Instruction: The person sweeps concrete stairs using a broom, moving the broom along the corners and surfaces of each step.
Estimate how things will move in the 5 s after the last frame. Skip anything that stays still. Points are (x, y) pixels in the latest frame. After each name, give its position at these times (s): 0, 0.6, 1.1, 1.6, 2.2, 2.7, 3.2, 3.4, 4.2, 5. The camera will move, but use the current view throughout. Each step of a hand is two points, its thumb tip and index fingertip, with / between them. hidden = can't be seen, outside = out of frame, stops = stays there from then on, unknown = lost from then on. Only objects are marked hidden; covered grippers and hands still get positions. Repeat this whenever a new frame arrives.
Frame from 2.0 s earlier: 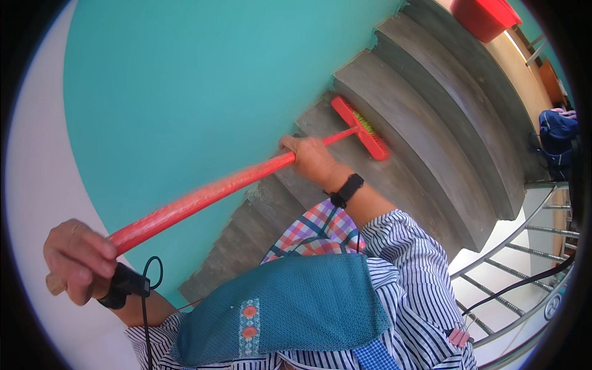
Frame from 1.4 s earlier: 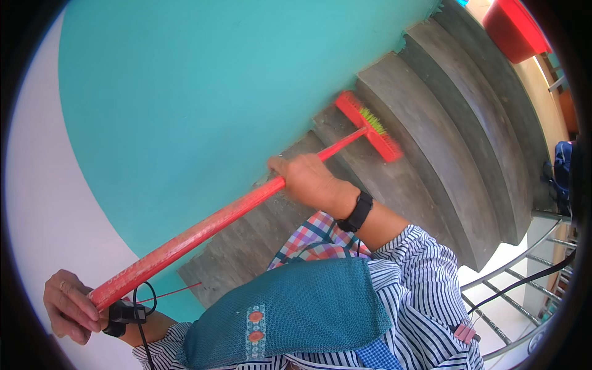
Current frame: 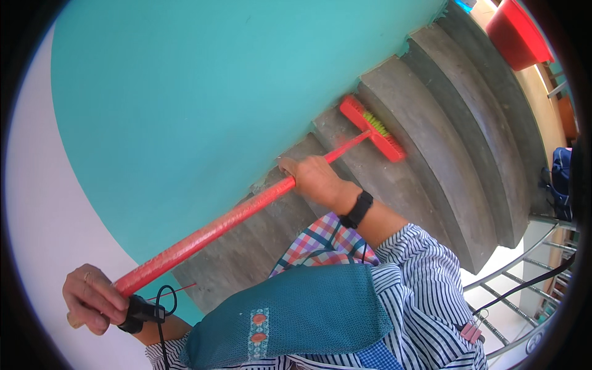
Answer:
red broom with red and yellow-green bristles: (273, 193) (277, 182) (239, 233) (277, 220) (320, 252) (245, 215) (373, 292) (396, 299) (351, 284) (366, 304)
left hand: (102, 308)/(103, 315) (118, 289)/(121, 293) (119, 355)/(119, 357) (163, 320)/(169, 321) (197, 280)/(209, 286) unknown
right hand: (292, 173)/(290, 168) (295, 169)/(293, 163) (260, 214)/(254, 207) (299, 204)/(296, 197) (355, 237)/(354, 232) (261, 210)/(260, 205) (354, 287)/(360, 276) (382, 288)/(388, 283) (362, 282)/(367, 277) (347, 288)/(350, 283)

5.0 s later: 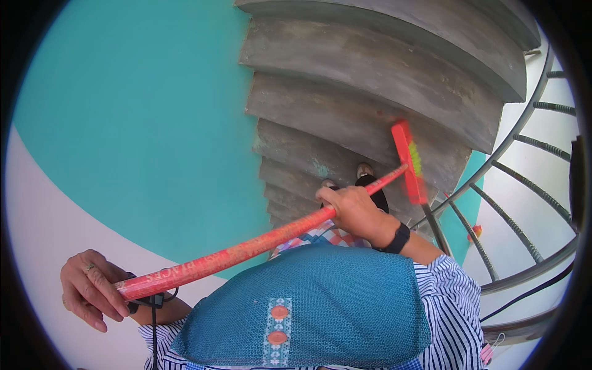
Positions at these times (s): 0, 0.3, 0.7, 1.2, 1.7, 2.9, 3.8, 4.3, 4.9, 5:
red broom with red and yellow-green bristles: (305, 224) (330, 217) (283, 239) (269, 232) (249, 215) (256, 205) (248, 201) (241, 198) (251, 191) (255, 204)
left hand: (107, 313)/(111, 325) (207, 274)/(207, 281) (215, 327)/(219, 333) (230, 321)/(235, 322) (217, 320)/(222, 322) (225, 295)/(229, 297) (206, 294)/(211, 296) (189, 293)/(193, 297) (208, 293)/(212, 295) (213, 310)/(217, 309)
right hand: (328, 207)/(327, 199) (376, 188)/(375, 182) (312, 198)/(309, 195) (283, 187)/(281, 185) (263, 171)/(258, 169) (275, 173)/(271, 170) (267, 158)/(262, 155) (261, 161)/(258, 157) (269, 159)/(265, 156) (271, 174)/(267, 172)

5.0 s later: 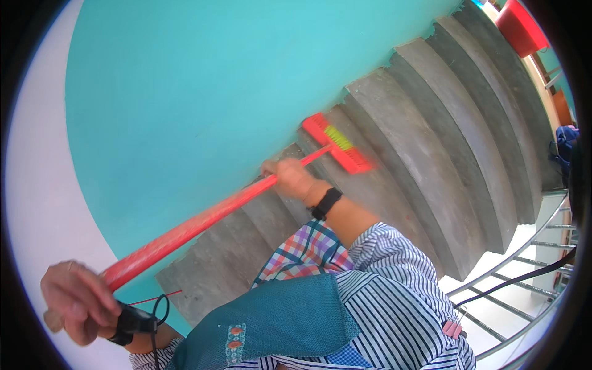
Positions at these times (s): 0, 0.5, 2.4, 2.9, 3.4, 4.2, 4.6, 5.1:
red broom with red and yellow-green bristles: (254, 190) (290, 242) (445, 313) (398, 289) (428, 323) (408, 368) (359, 330) outside
left hand: (75, 306)/(83, 309) (162, 345)/(166, 348) unknown
right hand: (268, 180)/(264, 174) (307, 218)/(305, 212) (427, 306)/(437, 308) (401, 294)/(410, 292) (417, 313)/(421, 314) (403, 345)/(410, 348) (335, 308)/(336, 307) (379, 365)/(388, 368)

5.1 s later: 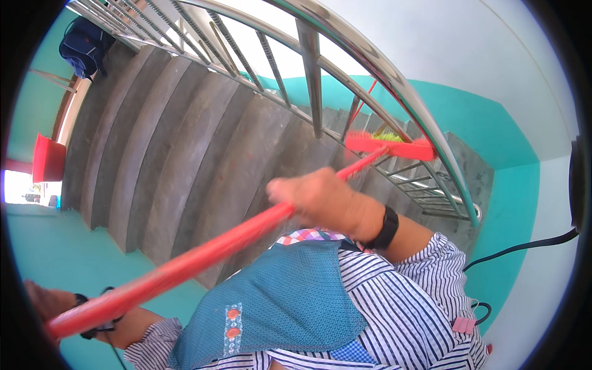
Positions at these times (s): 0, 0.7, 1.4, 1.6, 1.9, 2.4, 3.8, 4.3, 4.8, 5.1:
red broom with red and yellow-green bristles: (268, 219) (279, 221) (296, 227) (288, 214) (284, 206) (274, 211) (262, 201) (276, 183) (262, 216) (277, 198)
right hand: (289, 197)/(285, 185) (294, 206)/(293, 200) (309, 227)/(309, 222) (289, 210)/(287, 202) (295, 207)/(292, 204) (297, 198)/(293, 195) (269, 207)/(269, 206) (280, 187)/(282, 184) (267, 222)/(266, 219) (276, 208)/(277, 206)

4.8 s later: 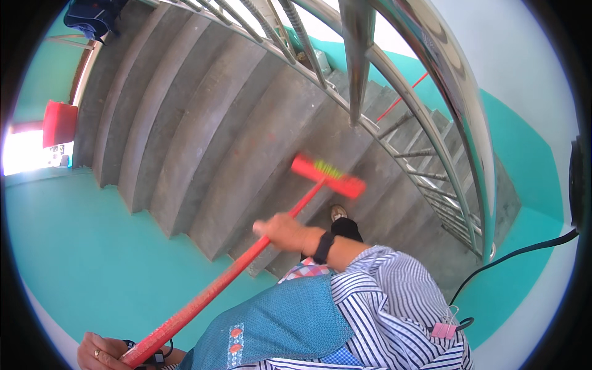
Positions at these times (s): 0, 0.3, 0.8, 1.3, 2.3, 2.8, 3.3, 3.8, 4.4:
red broom with red and yellow-green bristles: (253, 252) (276, 225) (266, 261) (268, 308) (271, 332) (272, 328) (274, 335) (271, 356) (253, 358)
left hand: outside (158, 363)/(159, 367) (199, 357)/(206, 360) outside outside outside outside outside outside
right hand: (266, 234)/(266, 231) (280, 216)/(282, 213) (293, 218)/(292, 216) (286, 258)/(281, 258) (283, 271)/(280, 272) (282, 272)/(284, 269) (289, 282)/(288, 279) (284, 315)/(280, 314) (254, 315)/(249, 315)

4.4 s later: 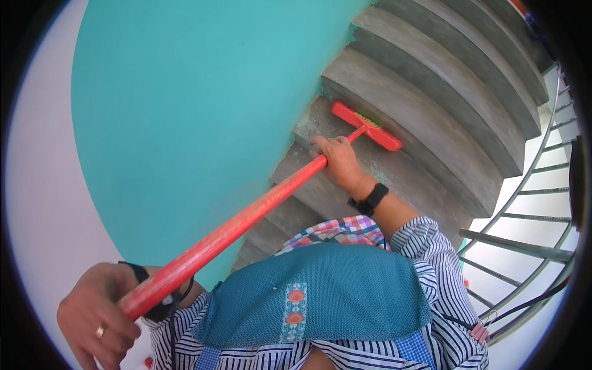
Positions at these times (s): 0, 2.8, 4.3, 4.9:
red broom with red and yellow-green bristles: (296, 180) (346, 142) (407, 221) (350, 218)
right hand: (318, 150)/(316, 141) (359, 153)/(361, 145) (399, 234)/(403, 228) (353, 223)/(352, 219)

